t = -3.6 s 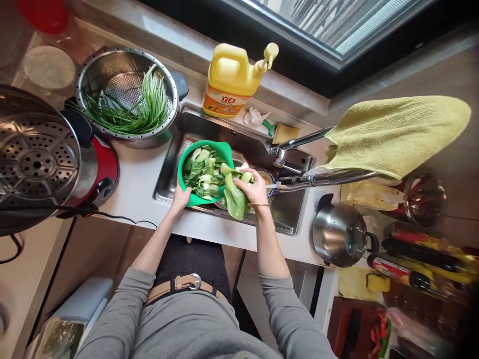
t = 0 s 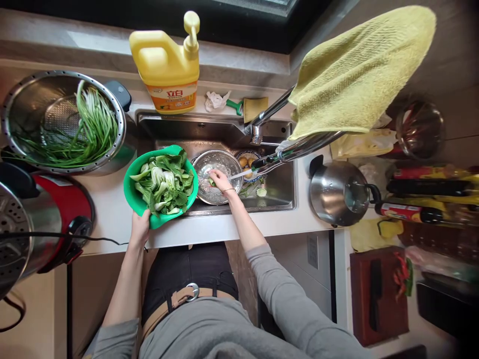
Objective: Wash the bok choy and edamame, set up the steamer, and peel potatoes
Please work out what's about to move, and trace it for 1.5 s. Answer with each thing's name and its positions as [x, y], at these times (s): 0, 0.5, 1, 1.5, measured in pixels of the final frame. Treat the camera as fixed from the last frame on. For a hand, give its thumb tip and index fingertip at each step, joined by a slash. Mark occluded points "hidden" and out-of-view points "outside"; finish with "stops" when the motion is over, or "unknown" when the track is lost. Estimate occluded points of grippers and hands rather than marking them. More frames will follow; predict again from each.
right hand: [205, 172]/[203, 175] [204, 166]/[205, 165] [187, 174]/[185, 163] [233, 187]/[235, 186]

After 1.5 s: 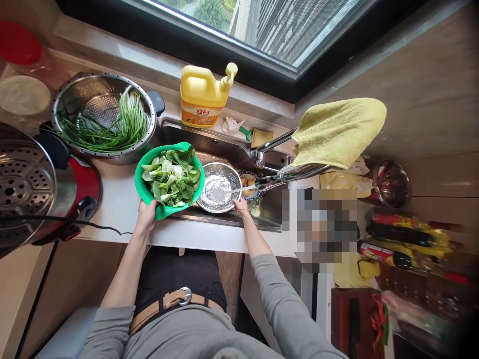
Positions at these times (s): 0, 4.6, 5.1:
green plastic colander: [170, 179] [206, 181] [204, 181]
stainless steel wash bowl: [219, 187] [209, 188] [209, 187]
bunch of bok choy: [171, 177] [206, 181] [204, 180]
left hand: [161, 196]/[158, 190] [196, 194]/[180, 184] [196, 191]/[182, 185]
right hand: [233, 200]/[235, 199] [231, 203]/[230, 199] [247, 204]/[252, 198]

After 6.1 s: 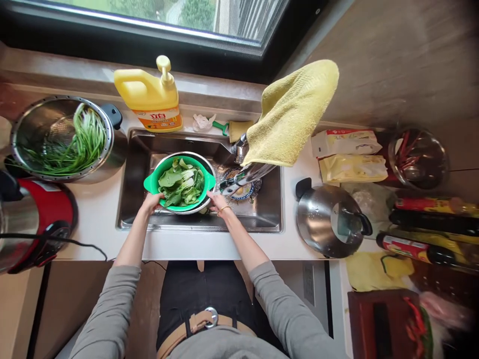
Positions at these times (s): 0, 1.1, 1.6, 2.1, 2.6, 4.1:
green plastic colander: [180, 182] [228, 206] [219, 201] [206, 194] [185, 182] [161, 190]
stainless steel wash bowl: [185, 185] [224, 206] [200, 197] [204, 192] [200, 195] [224, 204]
bunch of bok choy: [181, 183] [223, 201] [215, 200] [206, 200] [198, 199] [222, 205]
left hand: [167, 197]/[164, 195] [202, 209]/[199, 205] unknown
right hand: [206, 194]/[208, 196] [247, 222]/[251, 220] [223, 213]/[227, 213] [219, 204]/[223, 205] [212, 204]/[218, 205] [238, 222]/[246, 225]

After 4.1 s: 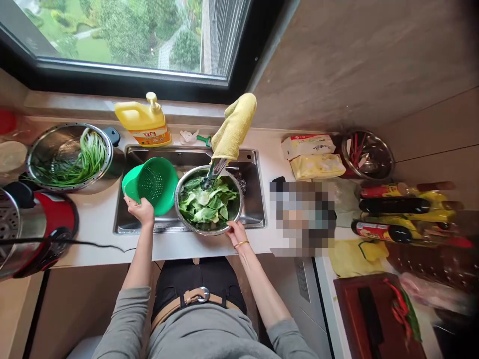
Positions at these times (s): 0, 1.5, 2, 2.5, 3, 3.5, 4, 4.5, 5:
green plastic colander: [152, 185] [163, 184] stops
stainless steel wash bowl: [209, 200] [208, 202] [197, 203] stops
bunch of bok choy: [207, 201] [209, 204] [197, 205] [200, 204] [197, 205] stops
left hand: [146, 196]/[139, 184] [210, 192]/[208, 186] [206, 209]/[211, 195] [192, 181]/[192, 177] [179, 183]/[178, 186] [177, 188]/[177, 186] stops
right hand: [222, 215]/[229, 217] [223, 225]/[228, 226] [214, 225]/[218, 225] stops

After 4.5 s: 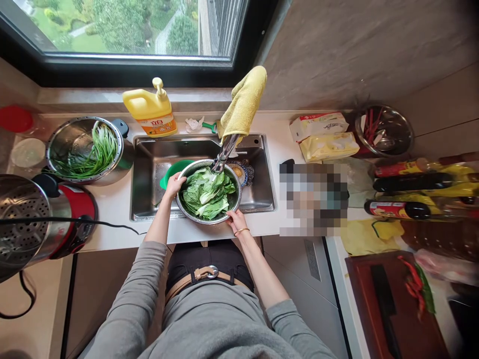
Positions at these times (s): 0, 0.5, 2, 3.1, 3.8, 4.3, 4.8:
stainless steel wash bowl: [208, 192] [208, 193] [208, 192] [208, 192] [208, 192] [208, 193] [261, 193]
bunch of bok choy: [207, 193] [208, 194] [207, 193] [207, 193] [207, 193] [207, 194] [260, 193]
left hand: [187, 179]/[187, 178] [187, 178]/[188, 176] [187, 178]/[188, 175] [187, 178]/[188, 176] [187, 179]/[187, 177] [186, 180]/[185, 180] [230, 198]/[227, 188]
right hand: [226, 212]/[230, 212] [226, 212]/[230, 212] [227, 212]/[230, 211] [226, 211]/[231, 211] [225, 210]/[230, 210] [228, 208]/[233, 209] [294, 192]/[303, 195]

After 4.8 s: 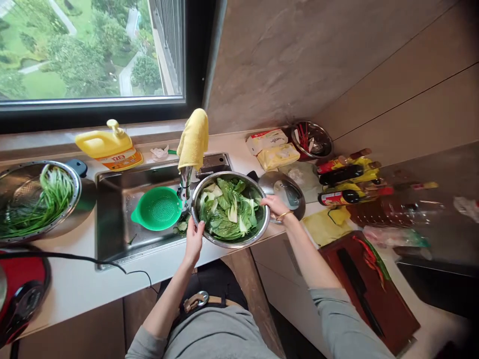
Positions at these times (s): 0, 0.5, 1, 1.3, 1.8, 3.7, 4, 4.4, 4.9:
green plastic colander: [159, 208] [159, 208] [159, 208] [159, 208] [159, 208] [119, 198] [120, 196] [126, 195] [138, 194]
stainless steel wash bowl: [231, 209] [249, 152] [244, 150] [244, 150] [244, 150] hidden hidden hidden hidden
bunch of bok choy: [229, 209] [249, 152] [244, 149] [244, 148] [244, 148] hidden hidden hidden hidden
green vegetable scraps: [182, 226] [182, 226] [182, 226] [182, 226] [182, 226] [182, 226] [173, 234] [169, 231] [169, 232]
left hand: [202, 221]/[199, 211] [226, 156]/[225, 149] [227, 149]/[221, 140] [237, 170]/[236, 148] [242, 160]/[240, 156] [119, 221]/[126, 219] [121, 218]/[128, 217] [131, 215]/[137, 211] [140, 217]/[148, 213]
right hand: [258, 203]/[265, 205] [274, 155]/[278, 156] [256, 147]/[259, 142] [238, 170]/[239, 146] [242, 164]/[241, 152] [160, 195]/[162, 187] [157, 221]/[157, 218] [159, 214]/[163, 207] [163, 226]/[162, 224]

